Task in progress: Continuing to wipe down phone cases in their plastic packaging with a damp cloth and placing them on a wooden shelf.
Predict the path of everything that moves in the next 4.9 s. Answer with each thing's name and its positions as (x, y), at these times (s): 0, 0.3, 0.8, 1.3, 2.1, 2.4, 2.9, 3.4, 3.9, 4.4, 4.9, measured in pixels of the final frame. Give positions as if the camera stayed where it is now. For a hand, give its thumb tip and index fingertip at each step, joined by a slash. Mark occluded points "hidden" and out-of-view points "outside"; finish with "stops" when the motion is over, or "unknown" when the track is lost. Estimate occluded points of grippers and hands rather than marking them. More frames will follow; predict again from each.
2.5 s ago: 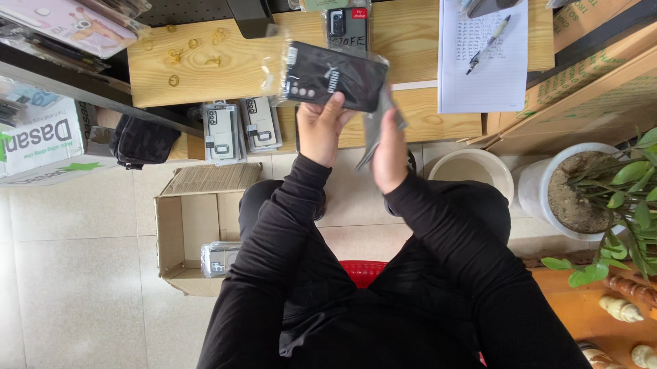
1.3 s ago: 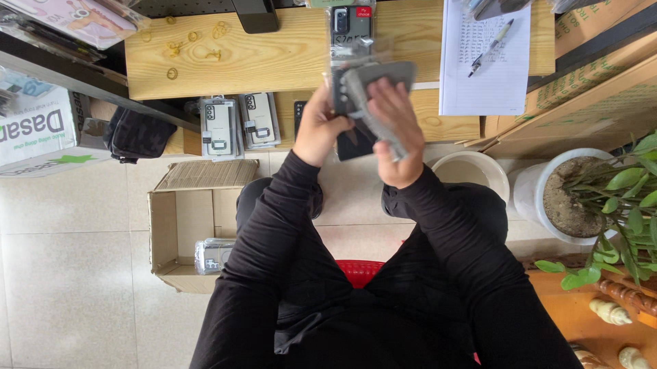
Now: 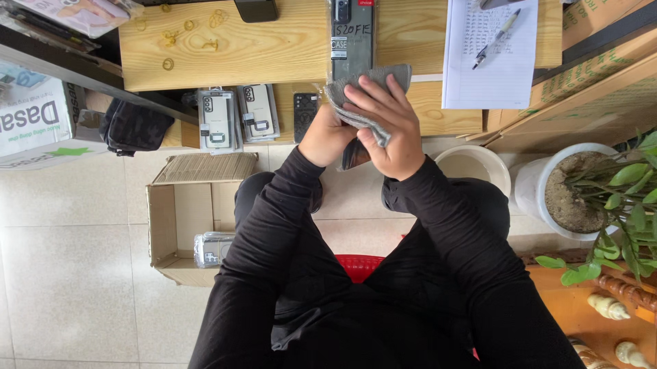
black Puma phone case in clear plastic bag: (353, 149) (356, 132) (354, 124) (347, 155) (359, 136) (354, 169) (359, 144) (357, 134) (365, 151) (356, 162) (353, 164)
grey cleaning cloth: (365, 103) (384, 95) (408, 84) (367, 104) (405, 96) (362, 106) (383, 92) (394, 91) (394, 90) (368, 101) (367, 103)
left hand: (364, 131)/(372, 118) (355, 127)/(359, 95) (357, 124)/(363, 85) (369, 131)/(376, 117) (362, 127)/(368, 80) (369, 130)/(372, 98) (362, 135)/(367, 80) (355, 129)/(357, 71) (362, 146)/(372, 85) (366, 137)/(375, 116) (359, 139)/(364, 103)
right hand: (359, 138)/(343, 108) (399, 107)/(378, 81) (410, 101)/(392, 61) (356, 144)/(339, 104) (424, 85)/(409, 81) (345, 149)/(333, 108) (380, 102)/(379, 72) (395, 110)/(386, 77) (390, 92)/(384, 76) (358, 137)/(342, 107) (351, 144)/(336, 110)

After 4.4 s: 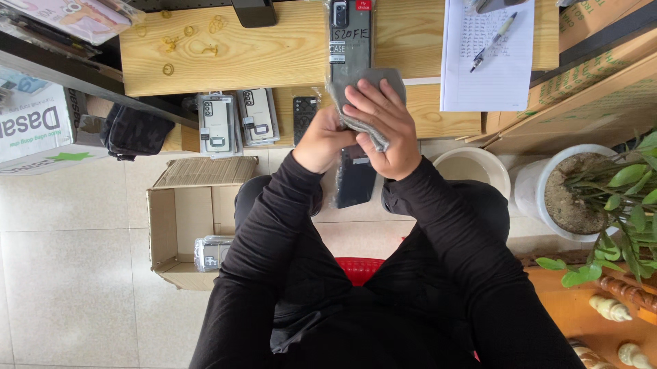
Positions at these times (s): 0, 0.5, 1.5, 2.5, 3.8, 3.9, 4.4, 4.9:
black Puma phone case in clear plastic bag: (355, 165) (352, 167) (344, 171) (351, 135) (302, 88) (308, 88) (324, 73) (306, 67)
grey cleaning cloth: (366, 105) (365, 107) (353, 115) (389, 111) (361, 143) (359, 145) (357, 117) (390, 104)
left hand: (365, 140)/(374, 119) (358, 142)/(363, 107) (351, 121)/(363, 92) (346, 128)/(347, 71) (268, 70)/(257, 51) (278, 73)/(264, 50) (327, 90)/(324, 66) (292, 78)/(292, 58)
right hand: (356, 141)/(341, 111) (350, 147)/(335, 114) (359, 153)/(336, 107) (418, 101)/(386, 78) (370, 109)/(365, 120) (360, 115)/(358, 109) (347, 134)/(347, 113) (399, 115)/(379, 91)

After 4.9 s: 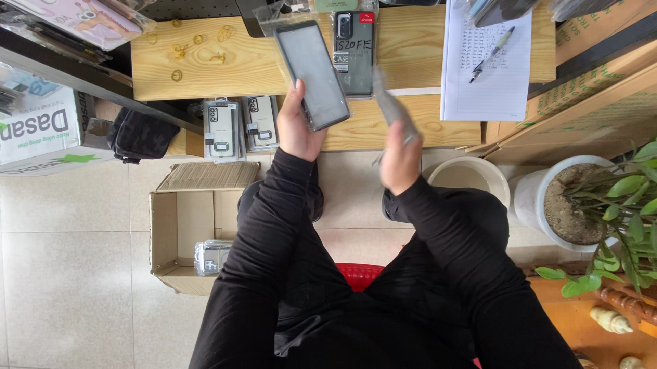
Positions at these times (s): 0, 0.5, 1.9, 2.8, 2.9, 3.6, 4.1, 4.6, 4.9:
black Puma phone case in clear plastic bag: (313, 76) (364, 71) (339, 74) (339, 76) (336, 72) (388, 113) (357, 89) (362, 72) (382, 67)
grey cleaning cloth: (394, 113) (355, 130) (370, 123) (414, 99) (373, 121) (426, 98) (436, 87) (366, 119) (382, 114)
left hand: (300, 86)/(300, 67) (331, 104)/(355, 95) (338, 125)/(312, 75) (343, 127)/(320, 73) (341, 124)/(310, 71) (363, 152)/(374, 97) (340, 120)/(339, 80) (334, 110)/(340, 79) (359, 122)/(362, 84)
right hand: (403, 123)/(383, 100) (338, 172)/(338, 119) (367, 134)/(369, 101) (407, 113)/(406, 99) (358, 152)/(359, 111) (441, 88)/(439, 87) (434, 102)/(441, 67) (340, 151)/(337, 110) (353, 138)/(356, 99)

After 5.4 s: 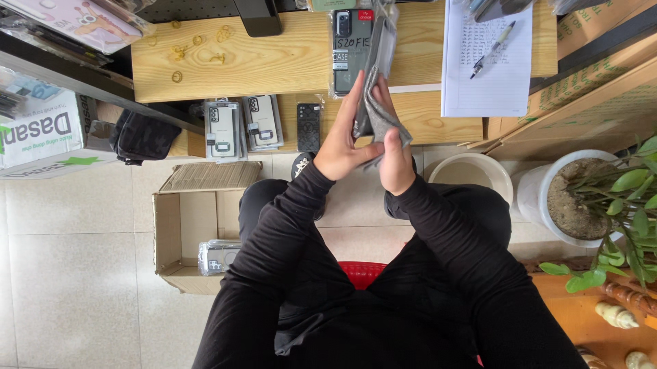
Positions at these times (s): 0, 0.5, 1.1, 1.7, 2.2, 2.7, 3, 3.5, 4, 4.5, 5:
black Puma phone case in clear plastic bag: (374, 70) (367, 81) (372, 113) (384, 88) (357, 104) (362, 87) (366, 109) (363, 86) (365, 123) (386, 109) (380, 123)
grey cleaning cloth: (384, 117) (353, 131) (399, 99) (360, 112) (400, 97) (349, 124) (387, 89) (349, 121) (379, 94) (434, 78) (417, 81)
left hand: (388, 148)/(359, 75) (352, 126)/(346, 87) (358, 133)/(365, 95) (348, 113)/(344, 82) (324, 112)/(334, 91) (321, 102)/(333, 85) (343, 116)/(357, 97) (327, 105)/(340, 87) (350, 121)/(359, 98) (340, 119)/(357, 94) (358, 124)/(354, 96)
right hand: (395, 136)/(377, 92) (353, 170)/(334, 125) (405, 92)/(402, 66) (356, 131)/(348, 101) (410, 96)/(403, 83) (334, 150)/(330, 114) (377, 104)/(391, 63) (336, 155)/(330, 119) (373, 108)/(377, 75) (455, 69)/(448, 85) (429, 87)/(426, 87)

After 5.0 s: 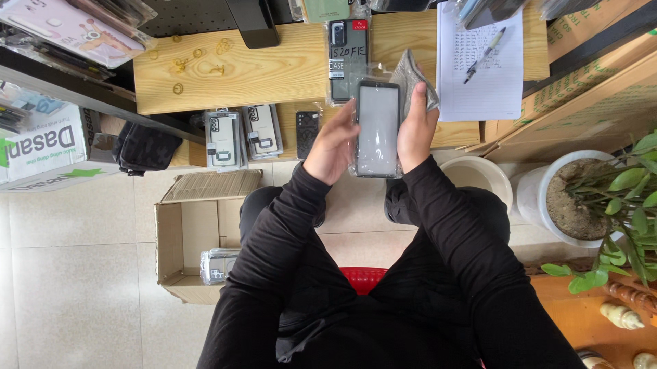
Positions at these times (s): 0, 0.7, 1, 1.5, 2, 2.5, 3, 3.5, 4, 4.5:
black Puma phone case in clear plastic bag: (378, 129) (342, 85) (376, 74) (358, 161) (352, 175) (344, 178) (353, 147) (353, 173) (360, 149) (351, 170)
grey cleaning cloth: (413, 87) (350, 129) (369, 117) (372, 113) (364, 126) (358, 129) (397, 126) (359, 130) (387, 108) (356, 115)
left hand: (356, 131)/(352, 104) (308, 102)/(341, 88) (350, 119)/(364, 94) (372, 139)/(376, 100) (370, 147)/(377, 124) (362, 140)/(369, 130) (357, 132)/(361, 103) (362, 130)/(358, 96) (365, 137)/(360, 88) (361, 133)/(358, 95)
right hand: (424, 93)/(421, 93) (326, 166)/(318, 129) (352, 147)/(351, 101) (361, 154)/(352, 108) (352, 161)/(340, 121) (346, 166)/(329, 134) (413, 115)/(388, 100) (359, 154)/(342, 124) (395, 105)/(381, 99) (353, 140)/(339, 111)

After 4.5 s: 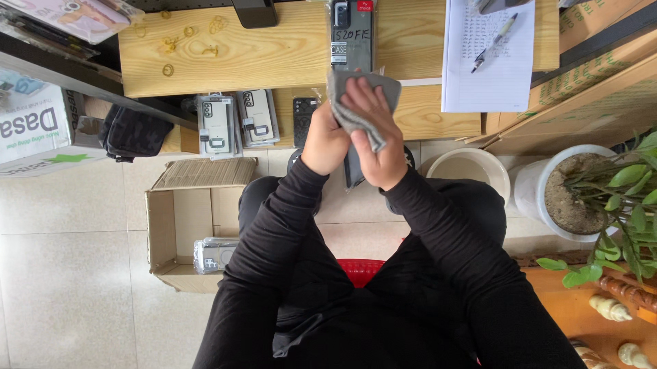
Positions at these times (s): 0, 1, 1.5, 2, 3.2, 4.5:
black Puma phone case in clear plastic bag: (353, 164) (355, 170) (359, 165) (354, 159) (367, 154) (368, 155)
grey cleaning cloth: (361, 107) (359, 112) (364, 109) (386, 108) (389, 96) (401, 94)
left hand: (364, 125)/(363, 84) (359, 131)/(361, 90) (361, 141)/(369, 121) (355, 138)/(360, 86) (363, 145)/(378, 91) (362, 146)/(377, 89)
right hand: (357, 134)/(343, 102) (354, 146)/(335, 119) (357, 142)/(339, 120) (390, 123)/(367, 107) (386, 101)/(386, 76) (413, 87)/(404, 78)

